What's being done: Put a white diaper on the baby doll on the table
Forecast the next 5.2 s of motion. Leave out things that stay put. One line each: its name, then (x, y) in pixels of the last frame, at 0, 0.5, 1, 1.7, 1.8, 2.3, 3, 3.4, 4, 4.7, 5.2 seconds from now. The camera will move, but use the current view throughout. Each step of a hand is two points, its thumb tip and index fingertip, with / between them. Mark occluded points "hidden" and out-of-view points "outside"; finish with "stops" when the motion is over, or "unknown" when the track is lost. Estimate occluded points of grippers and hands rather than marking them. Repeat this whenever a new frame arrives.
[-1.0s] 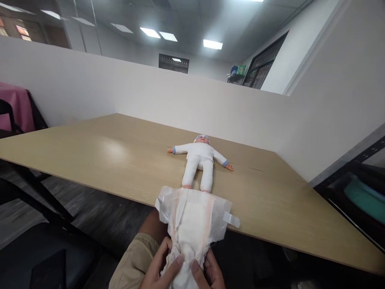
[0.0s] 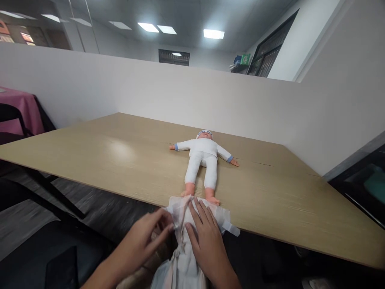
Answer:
baby doll in white outfit: (203, 153) (203, 153) (203, 150) (216, 140) (216, 140) (209, 142) (202, 150) stops
white diaper: (188, 241) (187, 228) (190, 218) (196, 191) (196, 189) (199, 174) (200, 176) (200, 176) (201, 174) (202, 159) (203, 164)
left hand: (171, 226)/(172, 224) (184, 189)/(212, 185) (209, 184)/(216, 182) (214, 146)/(220, 140) (214, 146)/(220, 140) (210, 151)/(218, 144) (178, 177)/(192, 170) (173, 178)/(191, 175) (190, 178)/(190, 176) (200, 142)/(197, 146) (197, 138)/(195, 139)

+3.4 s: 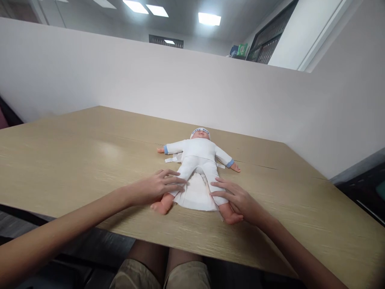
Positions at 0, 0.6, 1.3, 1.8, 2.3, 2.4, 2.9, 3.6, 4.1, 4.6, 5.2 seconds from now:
white diaper: (196, 193) (197, 188) (199, 165) (200, 170) (200, 177) (201, 176) (199, 176) (198, 168) (193, 172) stops
left hand: (161, 193)/(185, 190) (183, 193)/(184, 191) (196, 145)/(192, 148) (192, 139)/(189, 141) (218, 168)/(215, 159) (217, 168)/(215, 158) (214, 169)/(213, 160) (175, 156)/(174, 155) (171, 162)/(163, 165) (191, 149)/(187, 158) (188, 152)/(186, 153)
right hand: (224, 195)/(212, 196) (212, 202)/(205, 193) unknown

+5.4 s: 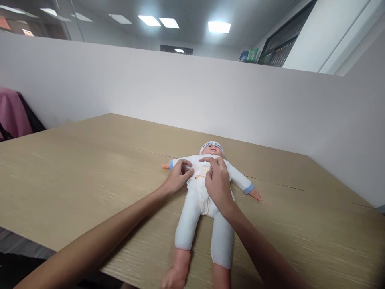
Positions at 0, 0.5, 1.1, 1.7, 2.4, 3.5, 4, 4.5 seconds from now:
baby doll in white outfit: (208, 178) (208, 178) (208, 178) (208, 178) (208, 178) (233, 255) outside outside
white diaper: (205, 193) (209, 194) (209, 192) (208, 190) (208, 192) outside outside hidden
left hand: (194, 167)/(191, 165) (201, 218)/(198, 217) (201, 205)/(195, 206) (200, 202)/(192, 199) (200, 197)/(200, 198) (179, 246)/(169, 216) outside unknown
right hand: (213, 172)/(200, 161) (218, 224)/(212, 222) (211, 211)/(211, 210) (215, 207)/(223, 202) (221, 210)/(218, 208) (256, 213)/(242, 190) outside outside

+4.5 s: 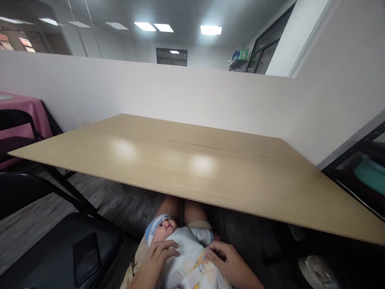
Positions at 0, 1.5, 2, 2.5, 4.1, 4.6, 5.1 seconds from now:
baby doll in white outfit: (183, 255) (183, 252) (182, 248) (176, 260) (195, 253) (210, 197) (205, 169)
white diaper: (205, 273) hidden hidden (194, 215) hidden (186, 208) hidden
left hand: (180, 286)/(180, 255) outside/(220, 285) outside/(223, 258) outside/(219, 285) (158, 254)/(165, 225) (180, 178)/(183, 168) (182, 156)/(178, 154)

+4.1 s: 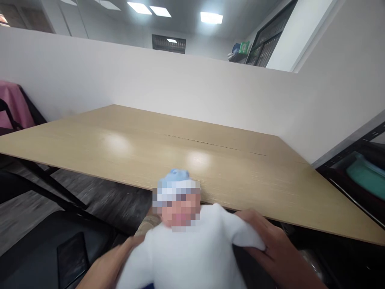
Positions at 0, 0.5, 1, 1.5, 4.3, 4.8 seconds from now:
baby doll in white outfit: (189, 261) (207, 193) (201, 161) (201, 143) stops
white diaper: hidden (181, 208) hidden hidden (192, 215) (189, 226)
left hand: (149, 259)/(158, 228) (176, 176)/(179, 165) (178, 152)/(173, 150) (184, 139)/(180, 134) (189, 237)/(181, 236) (175, 205)/(174, 203)
right hand: (239, 236)/(229, 221) (234, 183)/(234, 180) (222, 158)/(223, 156) (218, 145)/(221, 143) (196, 216)/(199, 196) (188, 203)/(189, 185)

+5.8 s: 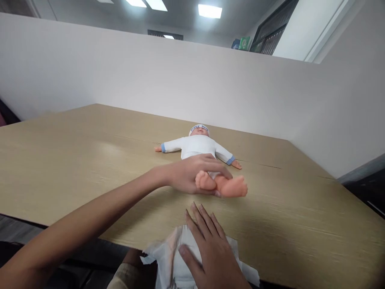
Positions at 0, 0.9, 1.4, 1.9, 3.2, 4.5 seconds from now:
baby doll in white outfit: (199, 154) (208, 146) (210, 145) (197, 152) (197, 157) (197, 157)
white diaper: (183, 261) (183, 211) (185, 202) (187, 192) (191, 189) (198, 169)
left hand: (219, 193)/(231, 184) (221, 160)/(230, 146) (219, 159)/(228, 144) (214, 182)/(222, 166) (173, 195)/(176, 189) (185, 134)/(188, 138)
right hand: (183, 245)/(184, 212) (187, 183)/(185, 168) unknown

